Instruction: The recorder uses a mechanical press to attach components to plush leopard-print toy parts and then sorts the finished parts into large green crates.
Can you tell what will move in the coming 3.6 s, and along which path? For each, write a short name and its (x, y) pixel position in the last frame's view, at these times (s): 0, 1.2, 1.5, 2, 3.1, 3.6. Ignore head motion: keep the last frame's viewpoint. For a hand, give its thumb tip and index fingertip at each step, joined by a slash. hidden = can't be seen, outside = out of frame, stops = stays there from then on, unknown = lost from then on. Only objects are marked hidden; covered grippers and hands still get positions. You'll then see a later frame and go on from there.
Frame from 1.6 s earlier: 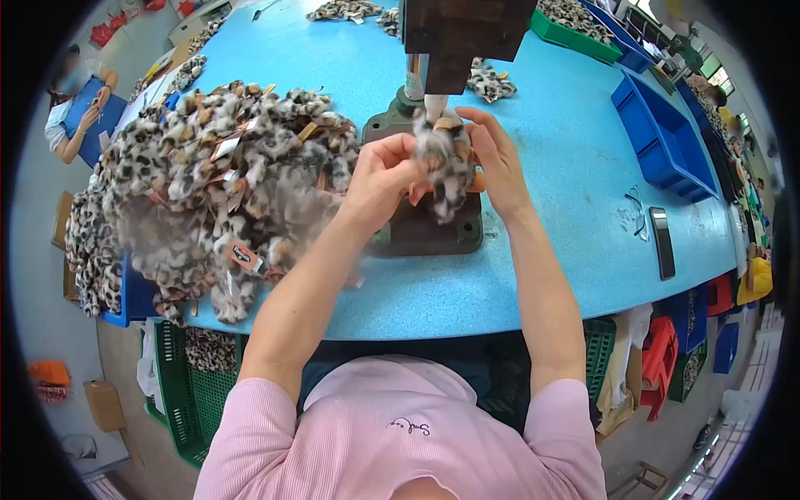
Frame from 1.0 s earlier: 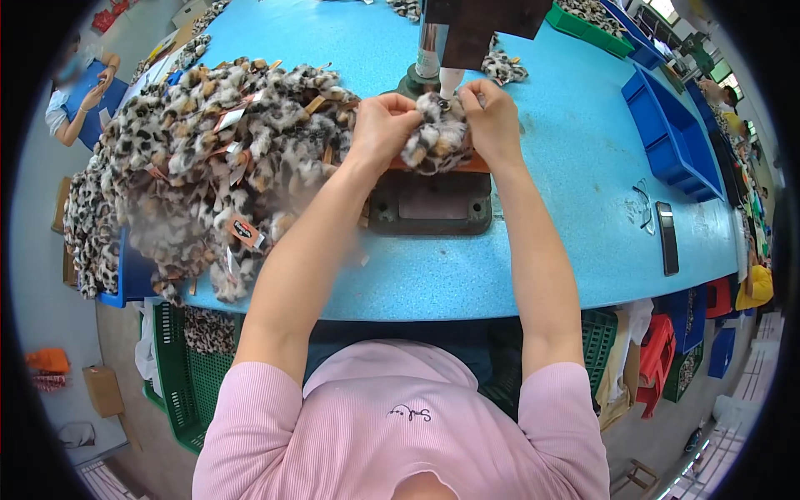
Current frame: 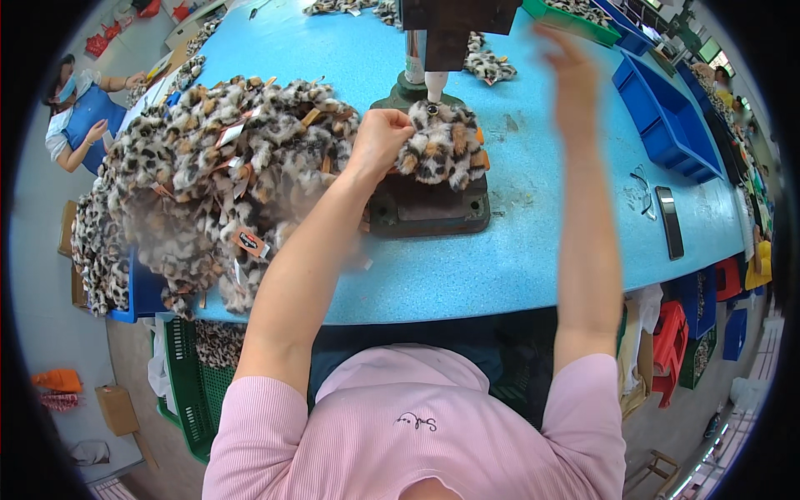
leopard-print plush toy part: (441, 144) (191, 116) hidden hidden hidden hidden
leopard-print plush toy part: (491, 69) (508, 75) (511, 76) (454, 185) (439, 146) (438, 151)
left hand: (412, 128)/(410, 132) (169, 149)/(171, 132) (196, 119)/(198, 88) (432, 135)/(447, 147) (412, 113)/(404, 121) (447, 136)/(437, 115)
right hand: (557, 43)/(536, 28) (501, 53)/(501, 46) (516, 85)/(517, 77) (522, 133)/(497, 139) (455, 121)/(444, 114) (448, 123)/(449, 117)

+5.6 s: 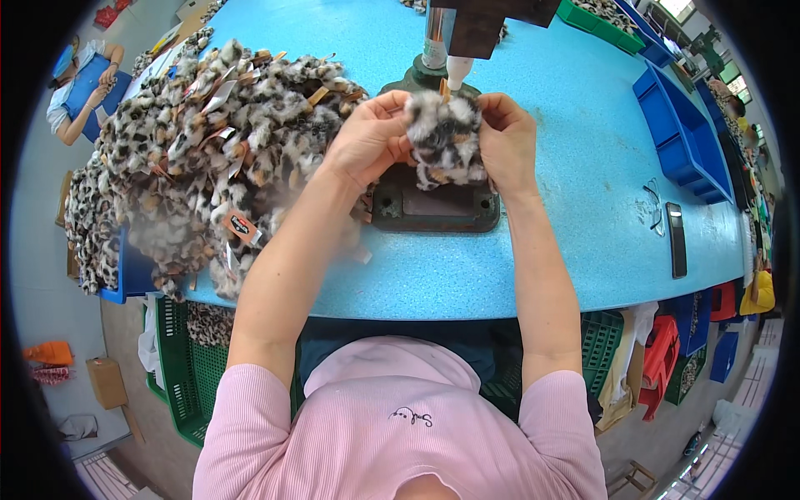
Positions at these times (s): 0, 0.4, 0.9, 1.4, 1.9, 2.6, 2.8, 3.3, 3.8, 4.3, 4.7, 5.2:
leopard-print plush toy part: (445, 137) (445, 132) (449, 135) (448, 137) (445, 139) (447, 137) (447, 137) (440, 136) (460, 127) (471, 209) (459, 134) (477, 74)
left hand: (420, 108)/(422, 104) (429, 96)/(420, 100) (427, 115)/(428, 102) (430, 114)/(440, 107) (429, 119)/(432, 116) (429, 120)/(430, 116) (431, 121)/(430, 114) (418, 122)/(424, 115) (422, 95)/(425, 96) (458, 169)/(457, 162) (429, 100)/(426, 95) (420, 71)/(410, 67)
right hand: (466, 109)/(468, 106) (463, 108)/(459, 106) (463, 97)/(458, 90) (466, 105)/(468, 100) (464, 117)/(463, 110) (463, 85)/(458, 84) (456, 84)/(450, 94) (694, 70)/(685, 63) (622, 102)/(599, 79) (496, 150)/(488, 142) (473, 71)/(473, 77) (477, 80)/(480, 63)

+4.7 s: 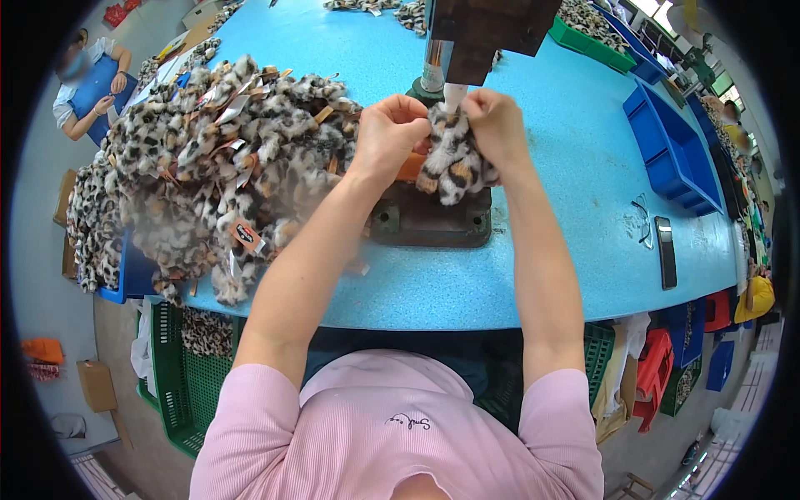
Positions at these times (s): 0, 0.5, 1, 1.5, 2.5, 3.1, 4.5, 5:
leopard-print plush toy part: (455, 155) (472, 99) (447, 257) (438, 232) (444, 158) (446, 166) (459, 152) (173, 132)
left hand: (427, 122)/(425, 118) (420, 95)/(411, 92) (431, 218)/(434, 215) (409, 205)/(400, 195) (425, 135)/(422, 128) (441, 140)/(431, 125) (452, 146)/(430, 100) (148, 141)/(148, 122)
right hand: (469, 95)/(469, 101) (472, 104)/(476, 88) (490, 235)/(487, 226) (454, 212)/(451, 195) (456, 121)/(457, 122) (451, 123)/(454, 126) (490, 150)/(498, 126) (486, 71)/(487, 67)

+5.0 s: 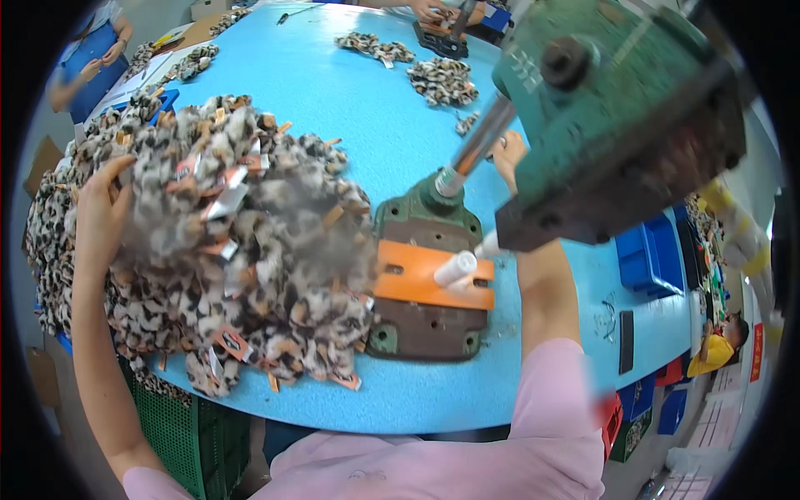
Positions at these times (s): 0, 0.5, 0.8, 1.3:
leopard-print plush toy part: hidden (521, 248) (462, 352) (428, 365)
left hand: (120, 180)/(122, 153) (447, 363)/(441, 286) (460, 317)/(470, 312) (429, 345)/(433, 325)
right hand: (493, 160)/(494, 155) (509, 253)/(523, 241) (515, 357)/(518, 345) (465, 352)/(468, 348)

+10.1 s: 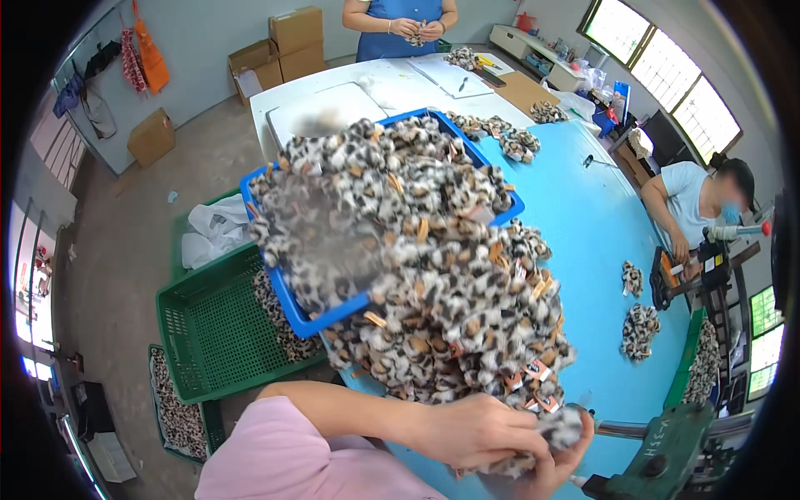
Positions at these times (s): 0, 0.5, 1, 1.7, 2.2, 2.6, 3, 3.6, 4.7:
leopard-print plush toy part: (548, 440) (515, 319) hidden hidden hidden hidden hidden hidden hidden
leopard-print plush toy part: hidden hidden hidden (632, 348) (629, 344) (622, 314) (607, 274) (492, 342) (475, 413)
left hand: (510, 453)/(537, 449) (450, 333)/(481, 301) (448, 341)/(474, 319) (460, 290)/(482, 276) (451, 290)/(471, 278) (444, 289)/(470, 268) (432, 334)/(462, 314) (376, 300)/(413, 284) (452, 400)/(466, 390)
right hand: (545, 446)/(581, 410) (553, 358)/(573, 326) (595, 317)/(597, 313) (611, 335)/(625, 339) (614, 350)/(627, 347) (621, 321)/(620, 317) (611, 307)/(623, 293) (507, 361)/(515, 335) (501, 410)/(486, 400)

